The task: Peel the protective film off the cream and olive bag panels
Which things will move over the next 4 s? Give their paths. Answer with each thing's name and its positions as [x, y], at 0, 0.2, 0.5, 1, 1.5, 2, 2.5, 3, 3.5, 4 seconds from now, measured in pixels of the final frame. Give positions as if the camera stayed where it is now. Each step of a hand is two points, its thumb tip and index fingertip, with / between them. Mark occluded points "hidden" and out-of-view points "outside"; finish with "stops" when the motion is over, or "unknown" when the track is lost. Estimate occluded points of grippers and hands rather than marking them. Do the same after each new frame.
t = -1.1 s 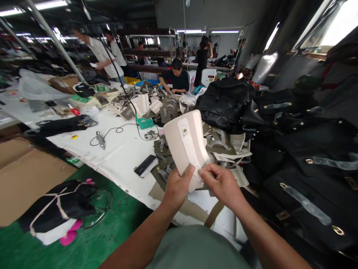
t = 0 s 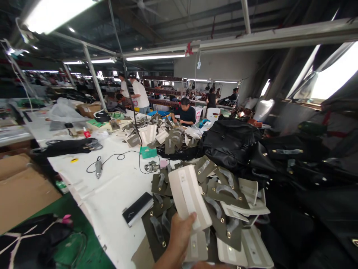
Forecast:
cream and olive bag panel: [189, 199] [194, 212] [206, 245] outside outside outside outside [209, 237] [182, 219] [181, 259]
long white tape strip: [223, 247] [224, 248] [229, 258] outside outside outside [229, 265] [215, 237] [216, 258] [200, 259]
left hand: [199, 214]/[196, 211] [200, 229]/[200, 223] outside/[210, 268] outside [222, 262]/[222, 255] [217, 241]/[216, 232] [220, 239]/[218, 235] [209, 212]/[211, 213] [184, 189]/[181, 189] [188, 210]/[183, 205]

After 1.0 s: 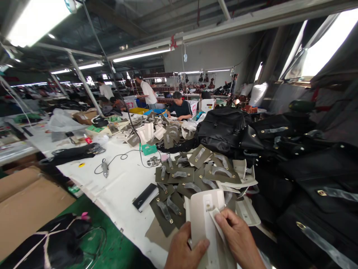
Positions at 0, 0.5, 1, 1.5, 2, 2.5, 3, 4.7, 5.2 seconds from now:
cream and olive bag panel: [209, 230] [213, 238] [207, 227] [201, 220] [198, 200] [179, 193] [178, 217] [169, 222] [182, 221]
long white tape strip: [218, 223] [238, 227] [222, 221] [213, 215] [203, 200] [203, 212] [191, 214] [201, 233] [202, 235]
left hand: [208, 237]/[204, 229] [205, 210]/[208, 210] [202, 199]/[203, 196] [204, 197]/[205, 197] [198, 183]/[201, 184] [178, 171]/[177, 172] [181, 184]/[178, 182] [173, 201]/[174, 204] [184, 206]/[186, 207]
right hand: [216, 215]/[222, 229] [234, 221]/[235, 233] [217, 207]/[220, 216] [202, 196]/[212, 208] [199, 189]/[205, 200] [206, 206]/[211, 221] [187, 201]/[193, 214] [199, 221]/[204, 238] unknown

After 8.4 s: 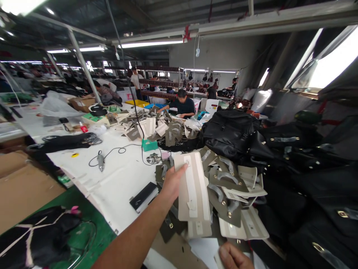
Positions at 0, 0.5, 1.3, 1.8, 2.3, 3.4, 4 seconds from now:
cream and olive bag panel: [191, 187] [194, 221] [204, 259] [210, 267] outside outside outside
long white tape strip: hidden hidden [220, 266] outside outside outside outside
left hand: [188, 165]/[188, 165] [194, 194]/[192, 192] [206, 241]/[202, 240] [212, 246]/[215, 241] outside/[236, 260] outside/[207, 258] [178, 239]/[180, 228]

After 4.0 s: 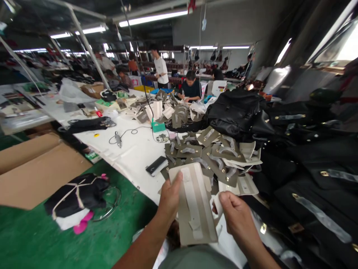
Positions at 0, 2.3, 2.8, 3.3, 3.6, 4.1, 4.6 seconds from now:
long white tape strip: [217, 206] hidden hidden hidden outside [215, 260] [199, 205]
right hand: [220, 198]/[219, 214] [213, 259]/[213, 264] unknown

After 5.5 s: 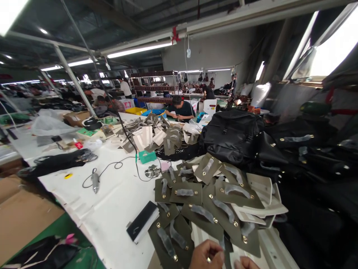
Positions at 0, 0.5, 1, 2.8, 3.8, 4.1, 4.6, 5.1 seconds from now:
long white tape strip: hidden hidden [225, 236] hidden outside [225, 268] hidden hidden
cream and olive bag panel: [186, 193] [186, 193] [186, 193] [196, 252] outside [210, 265] [209, 251] [195, 237]

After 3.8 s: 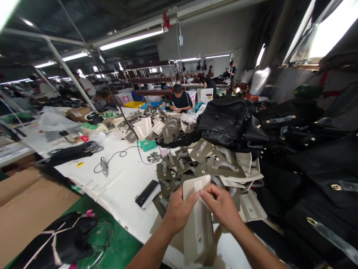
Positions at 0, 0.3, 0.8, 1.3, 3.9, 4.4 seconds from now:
cream and olive bag panel: [197, 217] [194, 210] [193, 202] [184, 194] hidden [135, 235]
left hand: [196, 191]/[197, 188] [195, 187]/[195, 186] [194, 186]/[196, 186] [185, 173]/[186, 175] unknown
right hand: [201, 189]/[206, 200] [197, 191]/[203, 202] [194, 192]/[198, 201] unknown

